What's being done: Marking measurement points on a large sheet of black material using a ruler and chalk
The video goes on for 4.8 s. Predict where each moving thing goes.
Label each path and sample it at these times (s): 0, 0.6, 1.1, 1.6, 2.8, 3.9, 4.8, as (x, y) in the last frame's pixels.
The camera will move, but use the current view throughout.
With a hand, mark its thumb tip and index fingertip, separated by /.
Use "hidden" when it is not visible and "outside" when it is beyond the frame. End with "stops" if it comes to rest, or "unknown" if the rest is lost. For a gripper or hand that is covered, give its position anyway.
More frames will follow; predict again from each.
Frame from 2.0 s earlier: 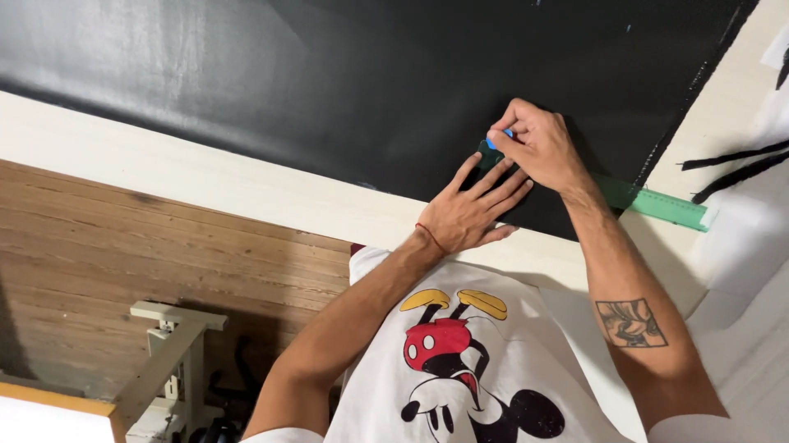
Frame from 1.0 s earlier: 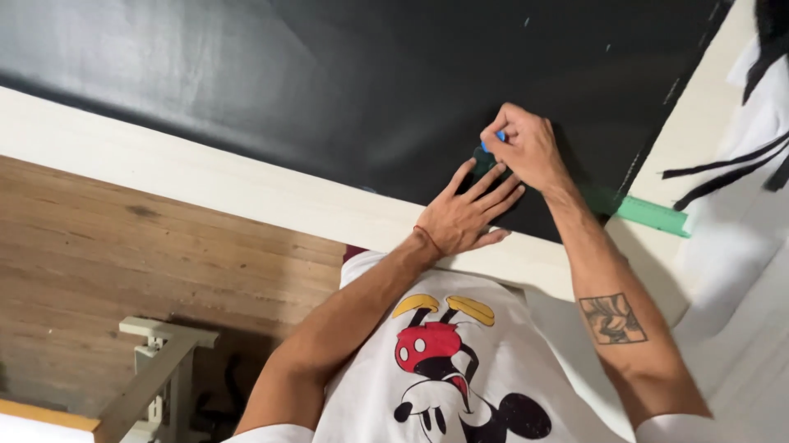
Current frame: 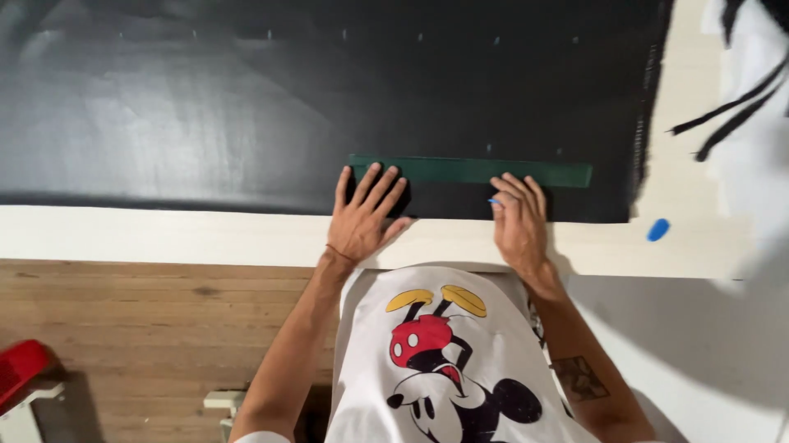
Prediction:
green transparent ruler: (470, 171) (470, 166) (468, 163) (467, 163) (460, 162) stops
blue tailor's chalk: (496, 202) (494, 199) (493, 198) (493, 196) (434, 145) (438, 147) (366, 136)
left hand: (413, 219)/(407, 180) (414, 213)/(410, 175) (413, 212)/(407, 174) (413, 212)/(408, 173) (412, 237)/(406, 173) (407, 236)/(407, 174) (411, 242)/(407, 173)
right hand: (495, 202)/(495, 197) (494, 200)/(494, 196) (493, 199)/(491, 195) (493, 197)/(491, 193) (432, 146)/(431, 139) (435, 148)/(433, 142) (361, 136)/(360, 129)

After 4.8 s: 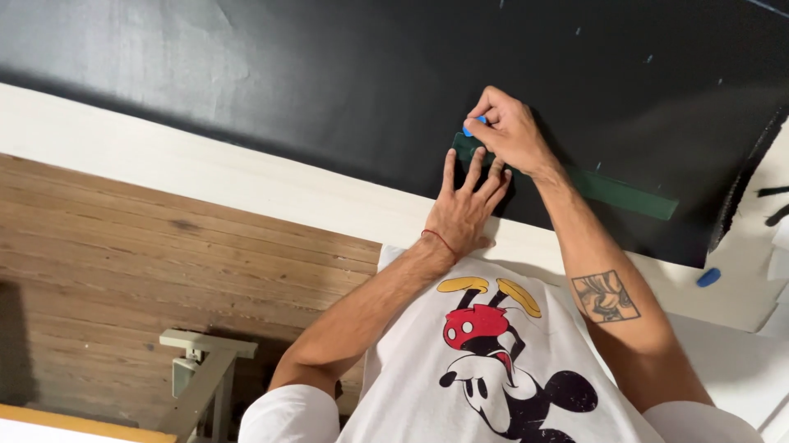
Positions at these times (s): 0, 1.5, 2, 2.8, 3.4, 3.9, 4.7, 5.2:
green transparent ruler: (565, 180) (569, 178) (479, 154) (445, 147) (438, 137) stops
blue tailor's chalk: (475, 126) (524, 87) (514, 190) (455, 190) stops
left hand: (488, 245)/(508, 175) (503, 238)/(511, 172) (411, 209)/(413, 151) (367, 190)/(374, 140) (367, 183)/(366, 132) stops
right hand: (470, 124)/(469, 116) (530, 81)/(537, 76) (504, 182)/(511, 177) (445, 189)/(456, 185) stops

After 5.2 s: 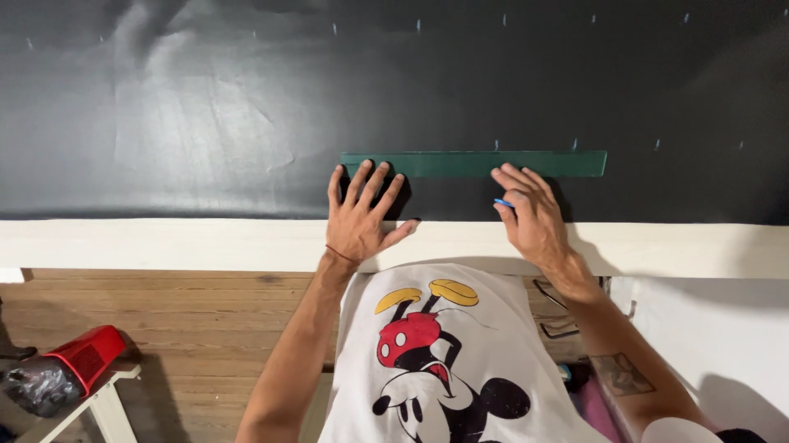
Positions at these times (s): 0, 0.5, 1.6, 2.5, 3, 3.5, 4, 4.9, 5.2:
green transparent ruler: (473, 164) (463, 164) (456, 163) (451, 163) (449, 163) (448, 161) (435, 164) (332, 181) (320, 173)
blue tailor's chalk: (502, 203) (429, 141) (443, 148) (360, 143) (361, 145) (363, 138) (411, 126) (360, 199) (347, 196)
left hand: (416, 220)/(404, 176) (413, 218)/(401, 177) (407, 218)/(402, 178) (410, 240)/(400, 181) (409, 239)/(401, 181) (408, 237)/(398, 178) (404, 232)/(389, 176) (275, 234)/(267, 190) (272, 225)/(260, 183)
right hand: (493, 205)/(502, 198) (429, 141)/(426, 133) (439, 148)/(440, 140) (356, 144)/(355, 137) (358, 146)/(357, 139) (360, 138)/(359, 131) (412, 123)/(418, 114) (354, 202)/(362, 193) (340, 197)/(347, 188)

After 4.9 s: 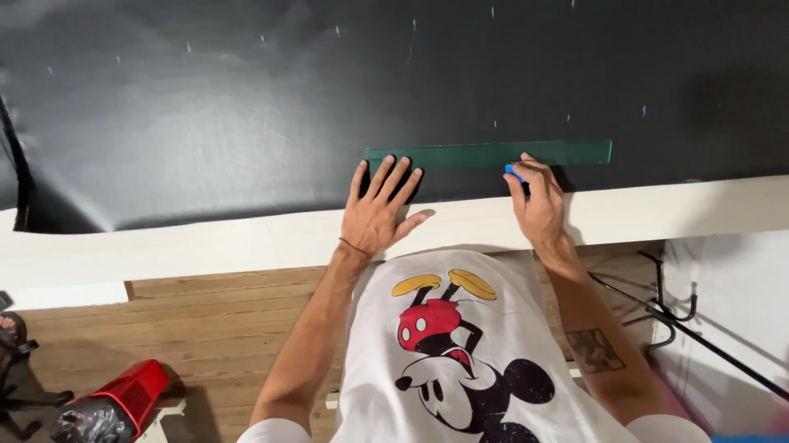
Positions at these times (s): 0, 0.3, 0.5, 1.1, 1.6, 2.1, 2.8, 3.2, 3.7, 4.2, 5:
green transparent ruler: (488, 155) (477, 149) (478, 145) (479, 143) (478, 142) (478, 141) (470, 140) (463, 139) (455, 140) (457, 141) (450, 146)
blue tailor's chalk: (513, 172) (503, 169) (503, 166) (505, 163) (505, 159) (507, 159) (439, 125) (438, 132) (441, 131) (443, 120) (371, 136)
left hand: (429, 215)/(423, 170) (426, 206)/(414, 165) (429, 204)/(420, 162) (430, 203)/(419, 161) (430, 202)/(418, 161) (430, 201)/(418, 159) (426, 198)/(416, 158) (424, 197)/(415, 158) stops
right hand: (506, 176)/(514, 166) (495, 171)/(502, 162) (497, 168)/(504, 160) (499, 165)/(505, 156) (498, 162)/(502, 153) (501, 162)/(507, 154) (434, 127)/(433, 117) (433, 132)/(432, 126) (435, 131)/(434, 125) (437, 117)/(438, 112) (368, 137)/(364, 129)

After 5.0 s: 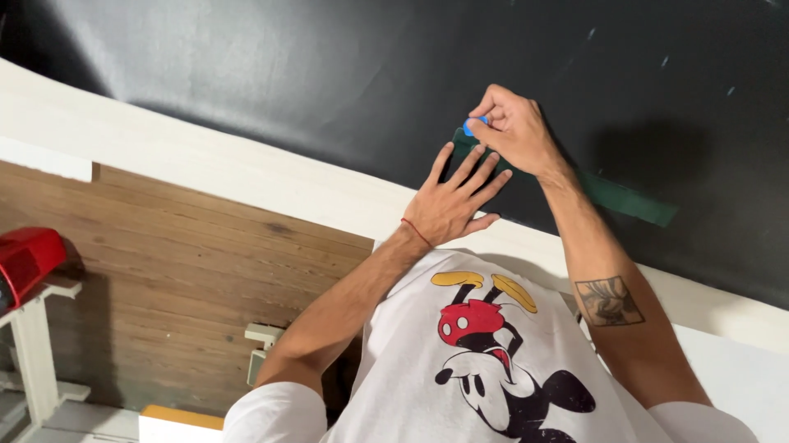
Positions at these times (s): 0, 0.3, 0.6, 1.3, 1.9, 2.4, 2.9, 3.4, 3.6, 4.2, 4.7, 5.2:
green transparent ruler: (563, 180) (559, 178) (560, 179) (579, 187) (546, 200) (537, 205) (448, 158) (424, 138) (427, 133) (439, 132) stops
blue tailor's chalk: (476, 126) (478, 120) (478, 123) (580, 70) (592, 223) (580, 228) (498, 190) (475, 182) (479, 176) (490, 173) (490, 173) (494, 167)
left hand: (502, 215)/(510, 174) (501, 215)/(509, 172) (500, 216)/(508, 174) (506, 220)/(515, 174) (481, 224)/(489, 190) (468, 231)/(475, 201) (374, 185)/(378, 148) (349, 169)/(356, 129) (351, 171)/(358, 127) (351, 171)/(358, 120) stops
right hand: (472, 125)/(471, 114) (476, 118)/(474, 108) (474, 121)/(473, 113) (596, 60)/(612, 75) (589, 220)/(597, 220) (575, 226)/(581, 224) (491, 188)/(496, 184) (465, 178)/(475, 174) (471, 176)/(479, 172) (483, 171)/(491, 166) (484, 172)/(490, 168) (486, 166)/(497, 163)

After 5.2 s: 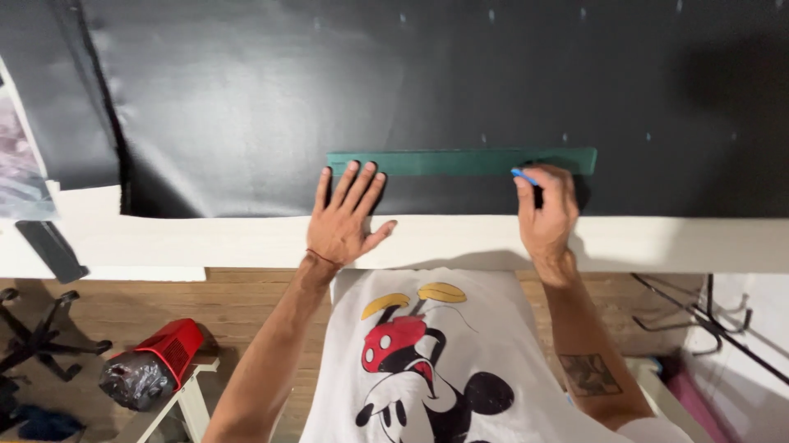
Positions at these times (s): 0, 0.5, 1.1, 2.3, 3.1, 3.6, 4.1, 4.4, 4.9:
green transparent ruler: (461, 162) (455, 163) (445, 163) (444, 161) (433, 166) (418, 166) (416, 165) (421, 167) (423, 171)
blue tailor's chalk: (524, 176) (422, 146) (416, 146) (421, 133) (332, 145) (338, 144) (343, 139) (341, 143) (408, 154)
left hand: (397, 222)/(385, 175) (394, 222)/(383, 175) (389, 218)/(381, 173) (389, 218)/(379, 172) (387, 221)/(377, 176) (381, 220)/(373, 173) (378, 220)/(371, 173) (379, 221)/(371, 174) (374, 224)/(361, 179)
right hand: (516, 177)/(526, 172) (423, 143)/(422, 135) (418, 146)/(414, 138) (427, 127)/(423, 120) (329, 151)/(325, 138) (335, 145)/(331, 138) (344, 138)/(340, 131) (339, 144)/(335, 137) (405, 152)/(410, 143)

